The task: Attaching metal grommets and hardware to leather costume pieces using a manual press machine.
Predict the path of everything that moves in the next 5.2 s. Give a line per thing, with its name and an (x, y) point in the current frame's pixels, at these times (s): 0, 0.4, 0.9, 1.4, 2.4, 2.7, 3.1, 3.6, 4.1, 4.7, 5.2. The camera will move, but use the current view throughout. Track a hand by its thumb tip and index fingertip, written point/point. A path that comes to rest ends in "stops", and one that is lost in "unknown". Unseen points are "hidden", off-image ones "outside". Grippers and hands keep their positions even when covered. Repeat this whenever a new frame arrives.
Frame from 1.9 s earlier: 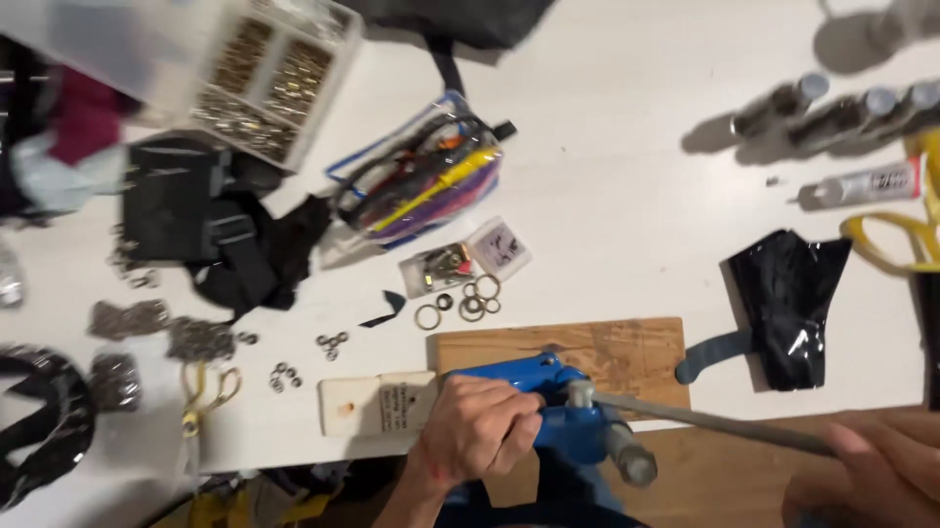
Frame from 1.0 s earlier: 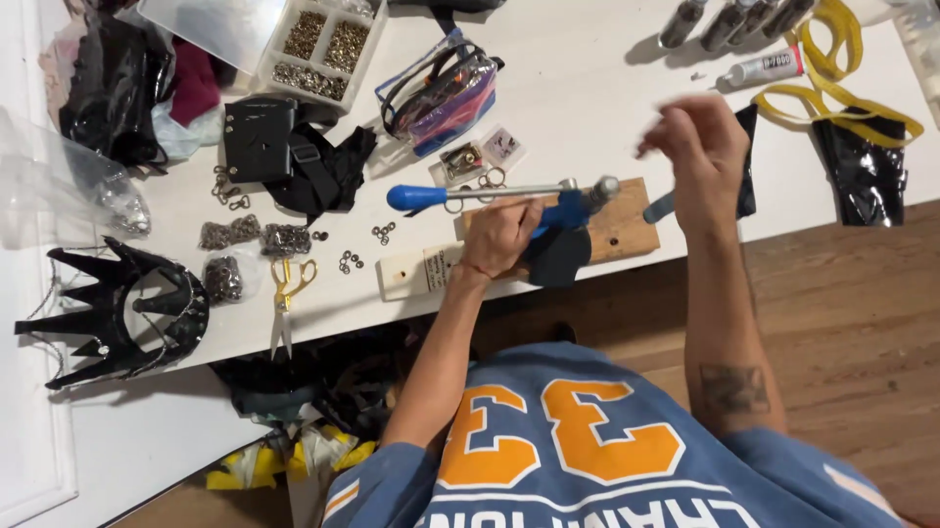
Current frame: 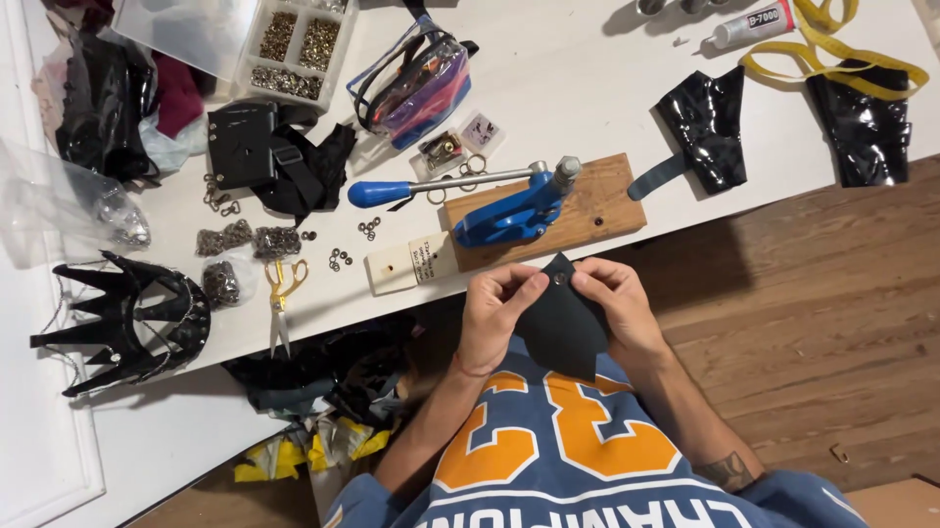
black glossy leather piece with grommet: (562, 323) (578, 335) (567, 346) (574, 345) (571, 299) (571, 306) (570, 321) (550, 264) (544, 283) (500, 271) (500, 288)
left hand: (542, 281)/(549, 280) (553, 303)/(559, 303) (558, 305)/(561, 300) (559, 300)/(561, 301) (552, 294)/(553, 298) (556, 296)/(556, 299) (551, 298)/(550, 295) (554, 307)/(544, 303) (566, 330)/(559, 330) (521, 327)/(495, 321) (511, 308)/(454, 249)
right hand: (577, 276)/(570, 280) (585, 303)/(583, 301) (578, 307)/(589, 289) (585, 303)/(592, 289) (606, 294)/(631, 296) (611, 296)/(646, 296) (619, 290)/(632, 278) (600, 334)/(604, 313) (590, 327)/(598, 323) (572, 313)/(592, 316) (538, 308)/(559, 310)

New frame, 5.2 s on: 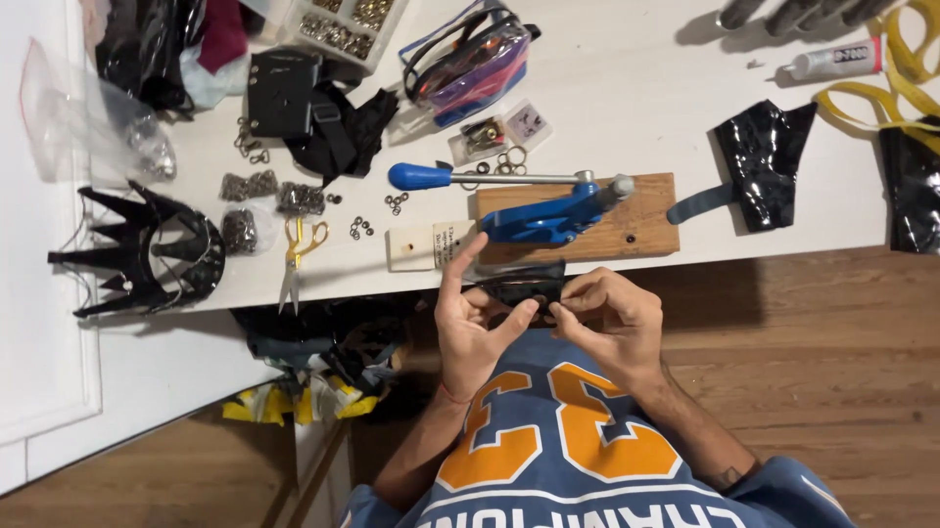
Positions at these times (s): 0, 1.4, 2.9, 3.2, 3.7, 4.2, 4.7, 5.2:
black glossy leather piece with grommet: (521, 285) (217, 288) (239, 286) (232, 276) (232, 266) (278, 253) (356, 256) (263, 281)
left hand: (529, 306)/(480, 236) (254, 302)/(237, 287) (269, 303)/(256, 285) (272, 305)/(244, 270) (249, 304)/(233, 266) (311, 307)/(289, 260) (401, 317)/(375, 271) (398, 274)/(289, 244)
right hand: (556, 311)/(577, 316) (364, 195)/(360, 187) (358, 292)/(359, 290) (315, 315)/(315, 304) (303, 293)/(299, 297) (350, 289)/(345, 288) (430, 298)/(433, 297) (497, 285)/(481, 288)

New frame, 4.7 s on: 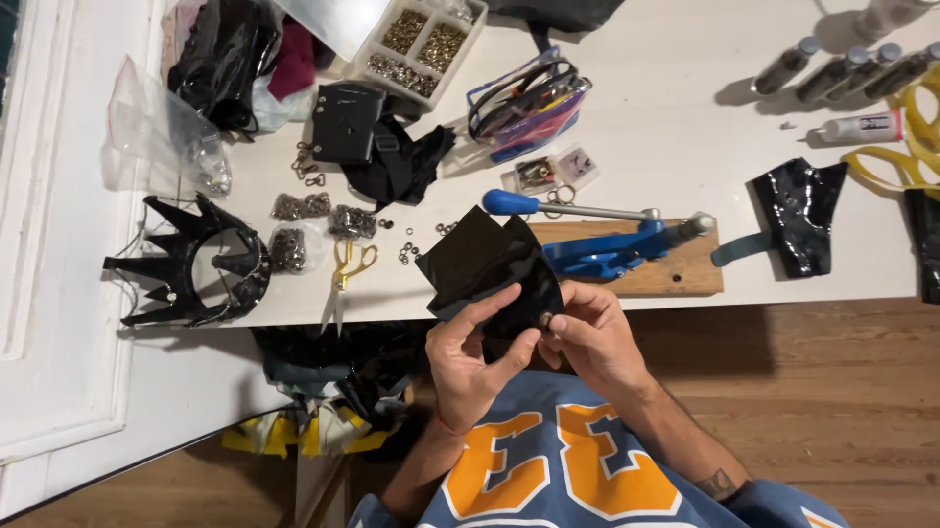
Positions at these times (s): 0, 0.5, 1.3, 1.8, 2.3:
black glossy leather piece with grommet: (489, 273) (412, 288) (535, 288) (622, 275) (547, 335)
left hand: (534, 333)/(516, 287) (533, 292)/(437, 256) (583, 360)/(529, 282) (570, 397)/(549, 304) (558, 344)/(570, 368)
right hand: (556, 317)/(555, 317) (603, 310)/(585, 313) (607, 323)/(602, 302) (609, 366)/(615, 365) (602, 371)/(604, 356)

